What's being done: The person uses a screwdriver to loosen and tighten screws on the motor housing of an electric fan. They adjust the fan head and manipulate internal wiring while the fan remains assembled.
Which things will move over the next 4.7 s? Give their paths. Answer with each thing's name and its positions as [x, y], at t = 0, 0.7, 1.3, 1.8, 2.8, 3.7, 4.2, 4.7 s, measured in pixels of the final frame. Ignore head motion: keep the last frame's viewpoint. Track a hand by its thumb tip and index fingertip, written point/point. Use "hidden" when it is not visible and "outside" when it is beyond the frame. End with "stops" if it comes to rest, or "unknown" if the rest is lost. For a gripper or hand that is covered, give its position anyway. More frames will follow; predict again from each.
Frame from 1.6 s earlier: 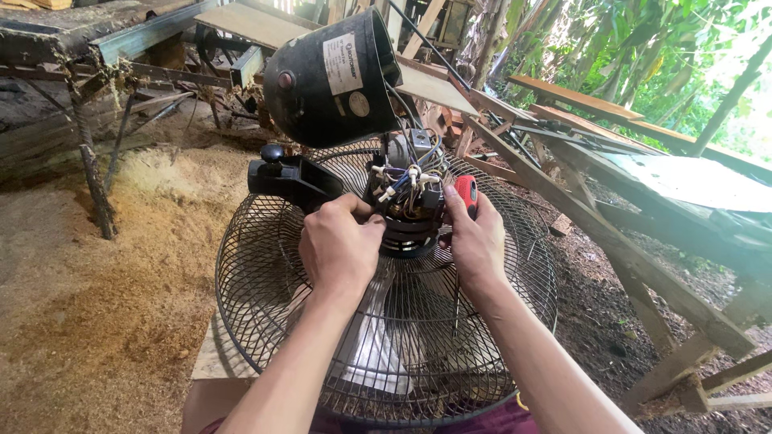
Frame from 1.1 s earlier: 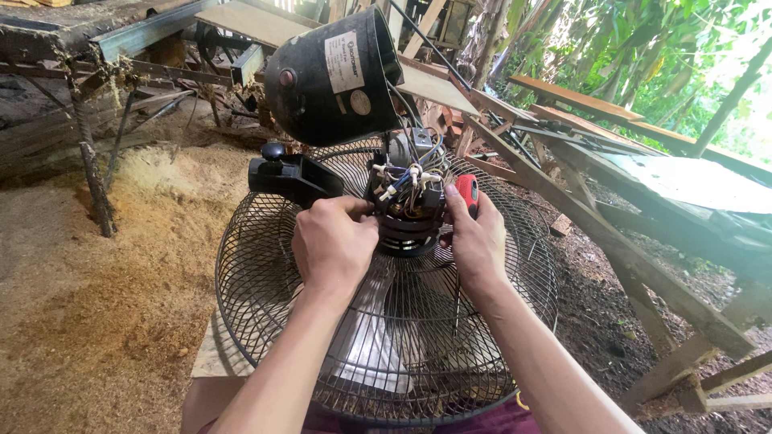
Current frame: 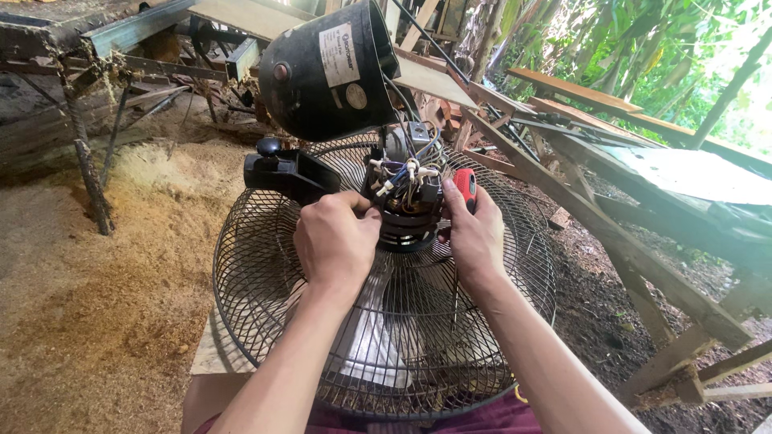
left hand: [374, 210]/[369, 207] [375, 207]/[370, 204] [334, 215]/[337, 210] [354, 222]/[342, 222] [355, 208]/[348, 202] [372, 208]/[366, 200] [374, 208]/[368, 198] [371, 211]/[362, 203]

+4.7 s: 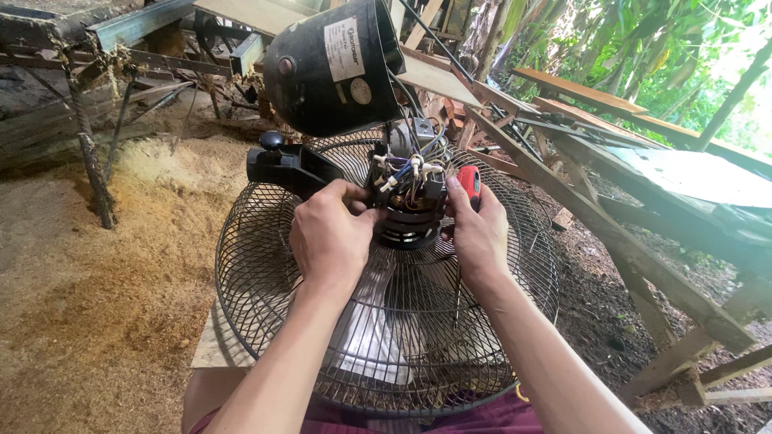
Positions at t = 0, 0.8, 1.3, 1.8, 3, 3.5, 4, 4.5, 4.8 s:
red-handled screwdriver: [464, 222] [466, 221] [465, 221] [465, 221] [480, 221] [518, 183] [457, 272] [475, 307] [520, 301]
small metal screw: hidden hidden hidden hidden [361, 209] [366, 210] [390, 211] [457, 228] [491, 237]
left hand: [374, 208]/[366, 200] [377, 205]/[366, 204] [376, 205]/[369, 200] [375, 199]/[368, 196] [352, 219]/[360, 213] [357, 217]/[365, 212] [381, 214]/[387, 211] [399, 227]/[404, 222] [408, 245]/[409, 233]
right hand: [452, 180]/[448, 193] [453, 180]/[449, 193] [452, 180]/[448, 193] [452, 179]/[447, 194] [471, 180]/[477, 186] [509, 125]/[521, 125] [420, 189]/[426, 198] [430, 228]/[433, 234] [505, 219]/[505, 225]

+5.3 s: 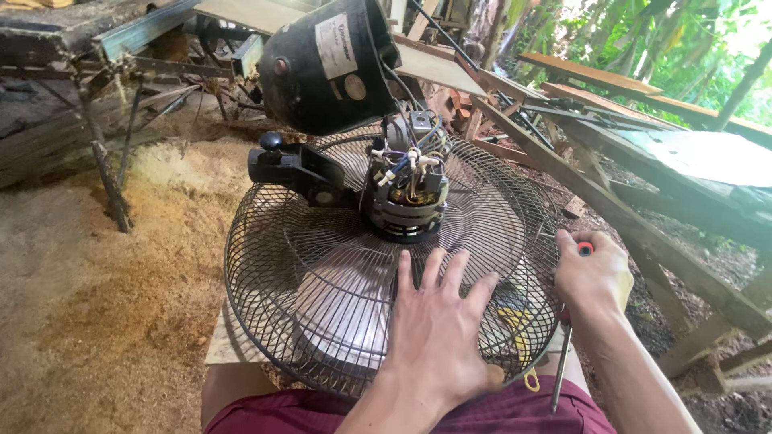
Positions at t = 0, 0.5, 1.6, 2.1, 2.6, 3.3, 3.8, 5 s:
red-handled screwdriver: [571, 305] [563, 299] [560, 335] [564, 337] [579, 330] [544, 227] [457, 231] [451, 237]
left hand: [495, 381]/[490, 270] [492, 379]/[486, 273] [495, 358]/[483, 274] [482, 313]/[477, 275] [459, 282]/[458, 264] [324, 207]/[321, 196] [356, 212]/[346, 215] [329, 190]/[332, 190]
right hand: [562, 229]/[570, 241] [559, 225]/[563, 236] [543, 289]/[558, 283] [546, 287]/[560, 280] [576, 281]/[576, 279] [583, 203]/[574, 201] [495, 204]/[508, 213] [497, 194]/[494, 217]

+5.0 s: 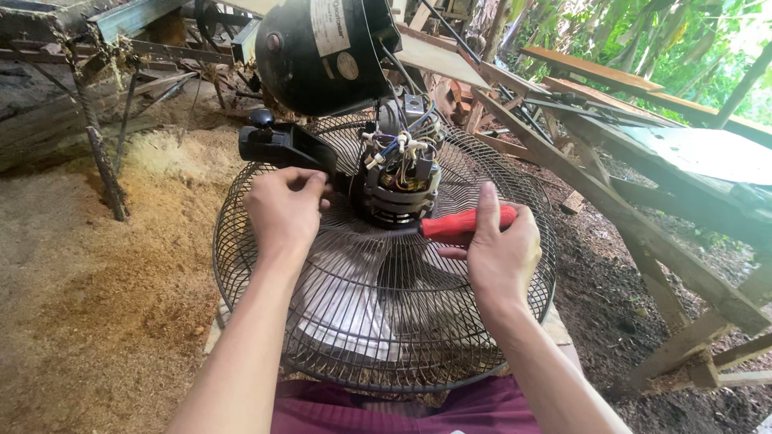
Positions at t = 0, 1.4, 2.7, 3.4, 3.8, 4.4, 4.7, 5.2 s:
red-handled screwdriver: [442, 227] [499, 204] [451, 201] [457, 201] [451, 202] [449, 198] [447, 197] [454, 192]
left hand: [320, 175]/[325, 175] [283, 148]/[267, 133] [300, 191]/[320, 181] [328, 189]/[342, 176] [325, 194]/[341, 185] [278, 156]/[280, 153] [328, 160]/[306, 168] [317, 160]/[313, 154]
right hand: [488, 183]/[485, 207] [503, 200]/[486, 202] [444, 186]/[435, 194] [449, 192]/[440, 197] [441, 191]/[432, 199] [442, 189]/[432, 196] [437, 188]/[428, 197] [442, 189]/[435, 198]

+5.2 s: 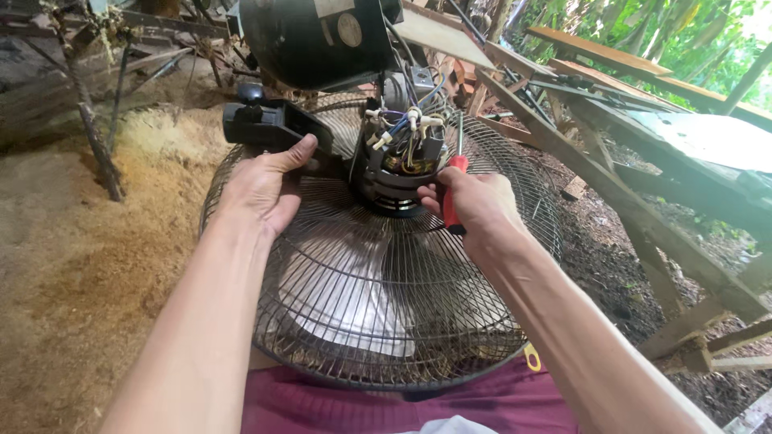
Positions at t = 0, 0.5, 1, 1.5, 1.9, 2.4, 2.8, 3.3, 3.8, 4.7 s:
red-handled screwdriver: [456, 176] [459, 148] [456, 147] [459, 161] [458, 166] [458, 169] [457, 167] [454, 166] [460, 158] [463, 144]
left hand: [314, 141]/[310, 136] [317, 142]/[280, 120] [331, 165]/[299, 148] [322, 201]/[303, 180] [274, 215]/[284, 186] [271, 126]/[292, 154] [304, 168]/[298, 169] [287, 131]/[313, 159] [303, 125]/[324, 166] [369, 175]/[408, 208]
right hand: [444, 172]/[436, 182] [445, 136]/[437, 148] [444, 139]/[436, 150] [448, 150]/[440, 165] [448, 154]/[439, 169] [448, 157]/[438, 170] [447, 155]/[437, 170] [446, 152]/[437, 166] [452, 146]/[441, 162] [450, 124]/[443, 138]

